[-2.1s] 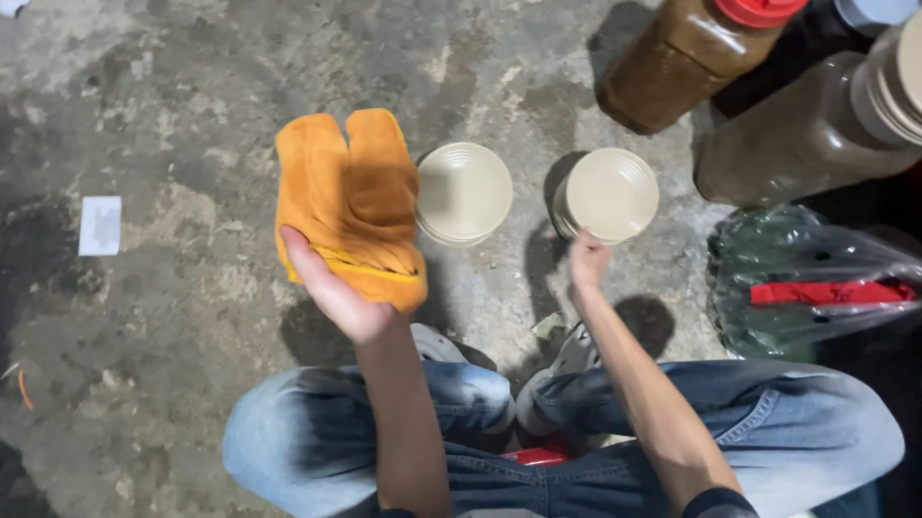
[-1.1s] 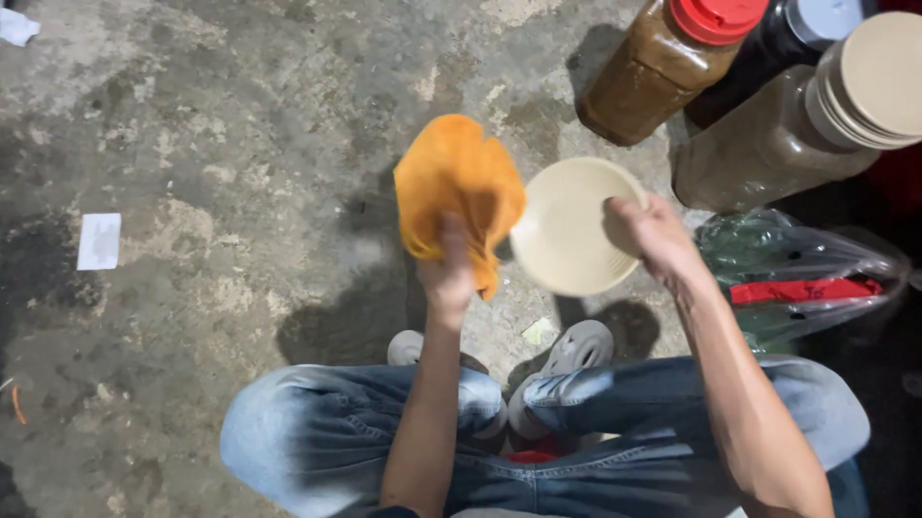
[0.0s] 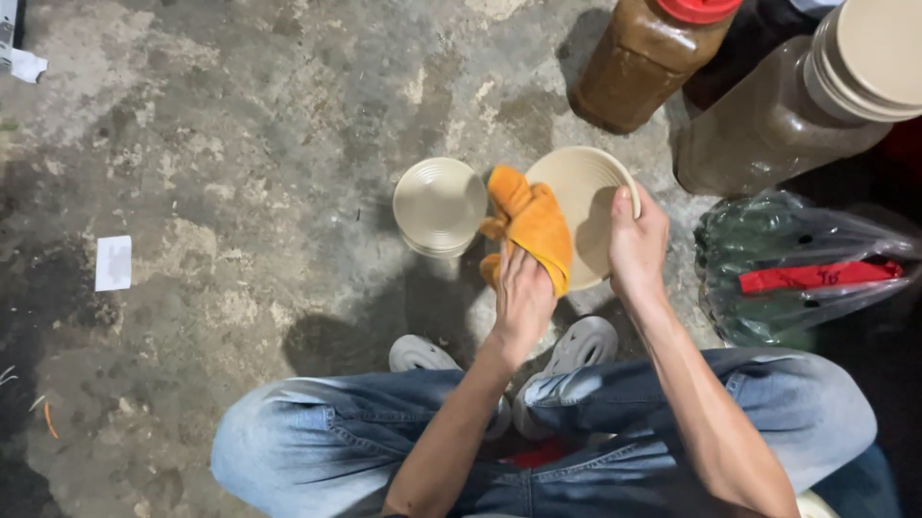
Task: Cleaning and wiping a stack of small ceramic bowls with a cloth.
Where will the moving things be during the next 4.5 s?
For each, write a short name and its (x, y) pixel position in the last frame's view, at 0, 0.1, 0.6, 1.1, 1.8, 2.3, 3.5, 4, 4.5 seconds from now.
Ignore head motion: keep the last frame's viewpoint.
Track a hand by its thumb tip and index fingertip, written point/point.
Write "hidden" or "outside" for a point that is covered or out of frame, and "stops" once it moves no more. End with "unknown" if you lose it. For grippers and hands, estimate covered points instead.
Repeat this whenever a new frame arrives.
orange cloth: (529, 227) (532, 231) (555, 230) (580, 247) (569, 228) (569, 236) (517, 200) (533, 217) (515, 212)
small beige ceramic bowl: (579, 217) (575, 216) (584, 226) (593, 237) (593, 226) (584, 229) (550, 245) (554, 257) (571, 273)
left hand: (554, 274)/(553, 236) (567, 279)/(568, 248) (564, 282)/(563, 269) (571, 291)/(580, 270) (554, 285)/(570, 255) (558, 297)/(569, 265) (563, 254)/(547, 217) (575, 263)/(572, 238) (532, 248)/(528, 215)
right hand: (619, 189)/(605, 184) (622, 192)/(609, 182) (636, 180)/(607, 190) (644, 173)/(604, 190) (654, 165)/(610, 179) (647, 182)/(597, 187) (599, 215)/(571, 203) (591, 225)/(569, 200) (583, 234)/(571, 227)

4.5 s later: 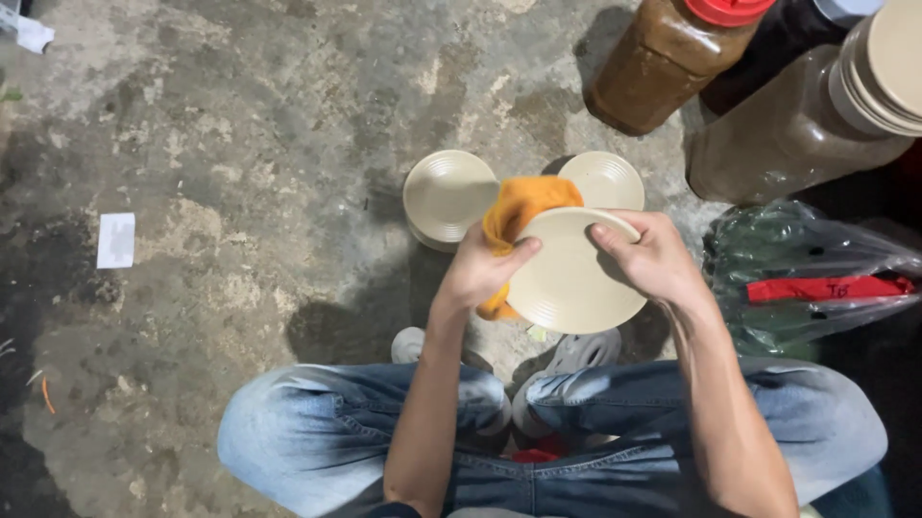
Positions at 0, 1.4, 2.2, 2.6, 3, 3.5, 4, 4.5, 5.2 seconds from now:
orange cloth: (523, 206) (492, 218) (527, 222) (530, 223) (573, 241) (285, 205) (327, 202) (366, 208) (423, 184)
small beige ceramic bowl: hidden hidden (692, 201) hidden (583, 215) (436, 191) stops
small beige ceramic bowl: (601, 189) (601, 189) (601, 189) (601, 189) (601, 189) (601, 189) (601, 189) (573, 185) (534, 191)
left hand: (540, 243)/(537, 209) (523, 245)/(522, 200) (573, 274)/(573, 244) (571, 268)/(572, 244) (579, 261)/(582, 243) (252, 242)/(268, 207) (286, 224)/(295, 191) (320, 221)/(325, 192) (425, 221)/(416, 202)
right hand: (592, 230)/(580, 223) (614, 201)/(618, 170) (639, 185)/(643, 177) (559, 254)/(563, 210) (627, 201)/(614, 185) (500, 215)/(502, 213) (532, 234)/(529, 238) (599, 232)/(613, 243) (617, 167)/(602, 161)

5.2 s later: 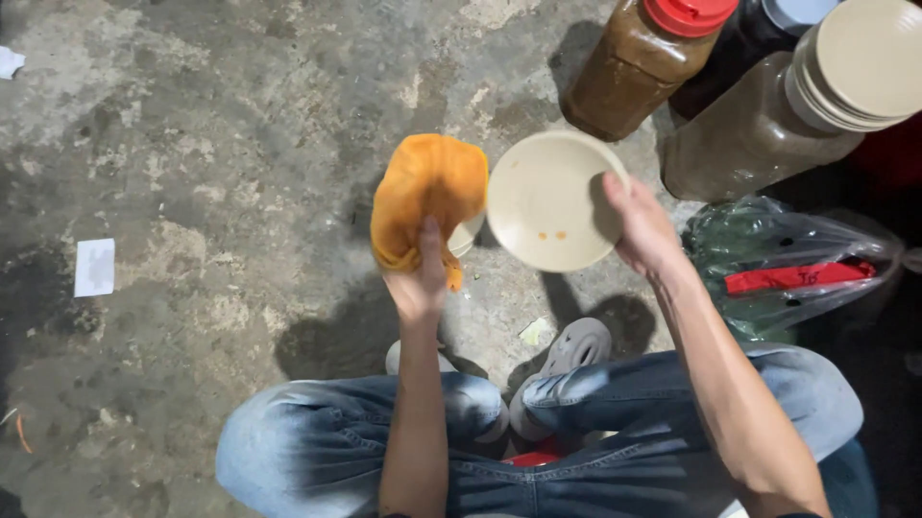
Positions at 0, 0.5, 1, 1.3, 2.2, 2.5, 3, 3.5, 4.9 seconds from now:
orange cloth: (428, 199) (521, 208) (534, 213) (526, 223) (566, 236) (542, 248) (543, 240) (570, 244) (546, 232)
small beige ceramic bowl: (558, 200) (579, 239) (575, 238) (586, 225) (623, 235) (573, 232) (586, 230) (599, 234) (580, 251)
left hand: (431, 234)/(421, 216) (531, 257)/(534, 226) (555, 268)/(560, 250) (546, 273)/(554, 248) (550, 281)/(560, 261) (572, 290)/(567, 268) (564, 286)/(558, 254) (572, 301)/(579, 275) (592, 286)/(588, 266)
right hand: (612, 178)/(596, 173) (596, 214)/(580, 224) (609, 211)/(579, 225) (623, 200)/(599, 207) (643, 184)/(616, 195) (611, 212)/(586, 215) (593, 196)/(564, 214) (638, 185)/(601, 192) (603, 217)/(571, 228)

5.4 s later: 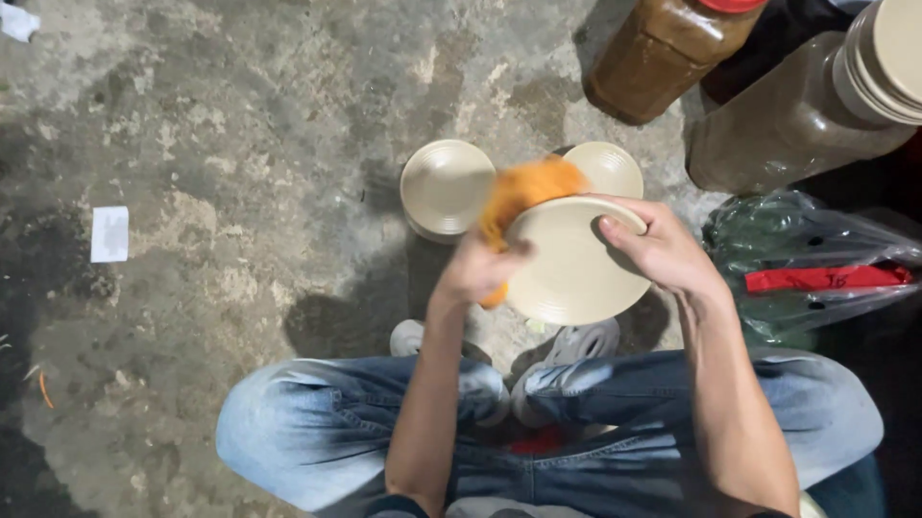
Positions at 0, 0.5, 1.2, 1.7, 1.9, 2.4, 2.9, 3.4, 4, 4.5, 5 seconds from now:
orange cloth: (521, 194) (538, 280) (489, 195) (559, 290) (495, 214) (559, 294) (516, 206) (562, 236) (576, 226) (567, 224) (391, 189)
small beige ceramic bowl: (578, 260) (588, 199) (572, 222) (611, 195) (615, 205) (590, 195) hidden (643, 200) (591, 179) (584, 219) (520, 187)
left hand: (540, 240)/(541, 201) (530, 224)/(527, 200) (496, 239)/(491, 206) (545, 229)/(519, 203) (537, 229)/(534, 208) (540, 231)/(516, 201) (550, 230)/(546, 185) (600, 278)/(591, 245) (628, 293)/(618, 252) (572, 249)/(575, 223) (321, 214)/(339, 187)
right hand: (597, 224)/(579, 206) (635, 199)/(632, 178) (588, 219)/(597, 169) (649, 193)/(636, 179) (625, 183)/(636, 173) (648, 184)/(630, 170) (636, 189)/(632, 193) (626, 187)/(684, 128) (592, 247)/(612, 203) (592, 238)/(585, 212) (580, 208)/(595, 200)

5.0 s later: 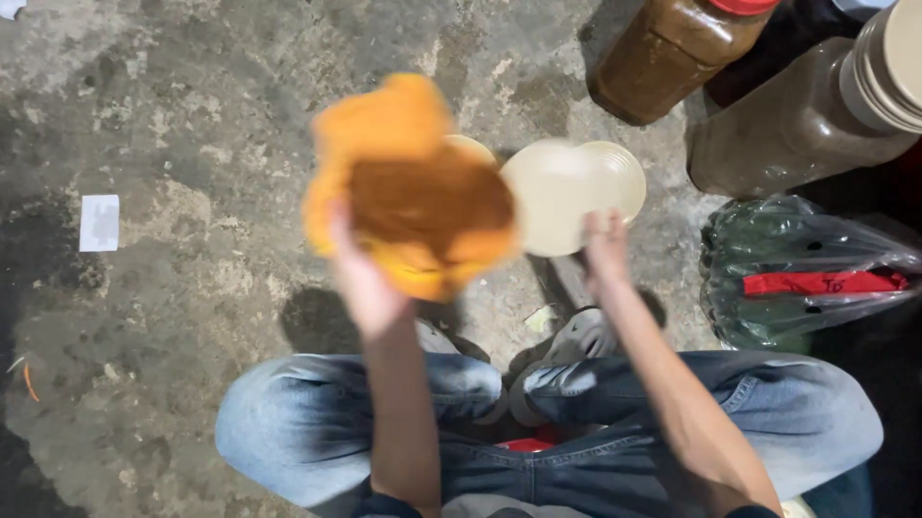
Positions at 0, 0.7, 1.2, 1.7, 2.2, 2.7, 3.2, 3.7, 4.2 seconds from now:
orange cloth: (406, 187) (352, 200) (379, 207) (399, 202) (390, 198) (452, 218) (450, 200) (495, 199) (495, 279)
small beige ceramic bowl: (555, 197) (452, 192) stops
small beige ceramic bowl: (611, 178) (611, 178) (593, 196) (605, 223) (534, 256) (575, 219) (576, 231) (598, 254) (651, 221)
left hand: (333, 211)/(352, 182) (293, 220)/(320, 185) (319, 213)/(349, 180) (340, 209)/(367, 181) (334, 207)/(361, 179) (453, 202)/(451, 194) (481, 209)/(476, 184) (512, 254)/(508, 218) (491, 259)/(480, 258)
right hand: (593, 213)/(607, 205) (524, 222)/(541, 216) (600, 229)/(609, 240) (636, 218)/(638, 220) (560, 238)/(568, 225) (617, 188)/(619, 182) (592, 205)/(584, 195) (590, 212)/(585, 202) (634, 187)/(631, 168)

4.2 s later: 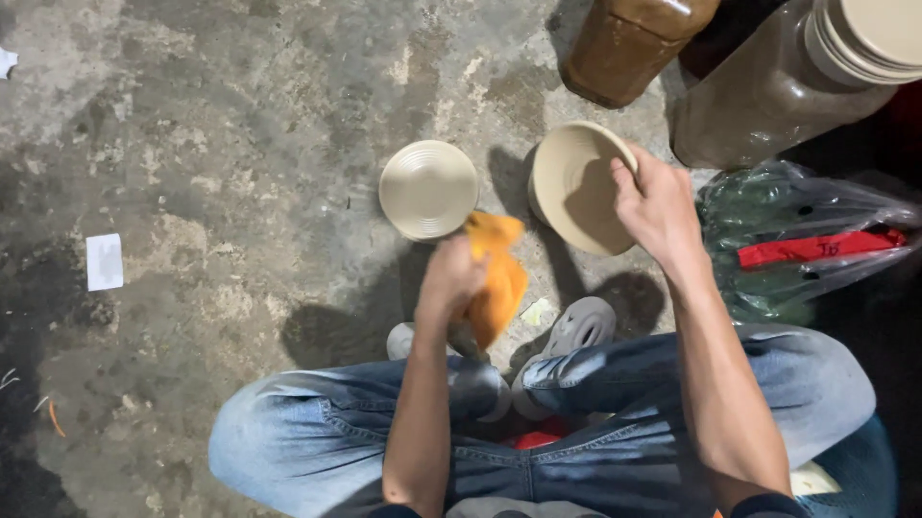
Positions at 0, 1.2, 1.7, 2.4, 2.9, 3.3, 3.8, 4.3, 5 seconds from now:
orange cloth: (496, 273) (565, 232) (518, 236) (523, 219) (519, 222) (559, 217) (564, 211) (530, 207) (536, 206)
small beige ceramic bowl: (589, 189) (604, 228) (542, 212) (552, 206) (538, 209) (593, 226) (585, 210) (558, 236) (554, 228)
left hand: (488, 254)/(479, 254) (560, 291)/(568, 272) (561, 274)/(561, 245) (538, 267)/(541, 242) (576, 264)/(556, 234) (563, 285)/(577, 255) (562, 277)/(569, 245) (591, 259)/(587, 222) (584, 245)/(586, 228)
right hand: (616, 165)/(611, 148) (649, 150)/(612, 171) (591, 186)/(576, 189) (612, 177)/(577, 166) (606, 183)/(576, 186) (635, 159)/(598, 166) (638, 157)/(592, 161) (595, 197)/(564, 181) (596, 198)/(575, 183)

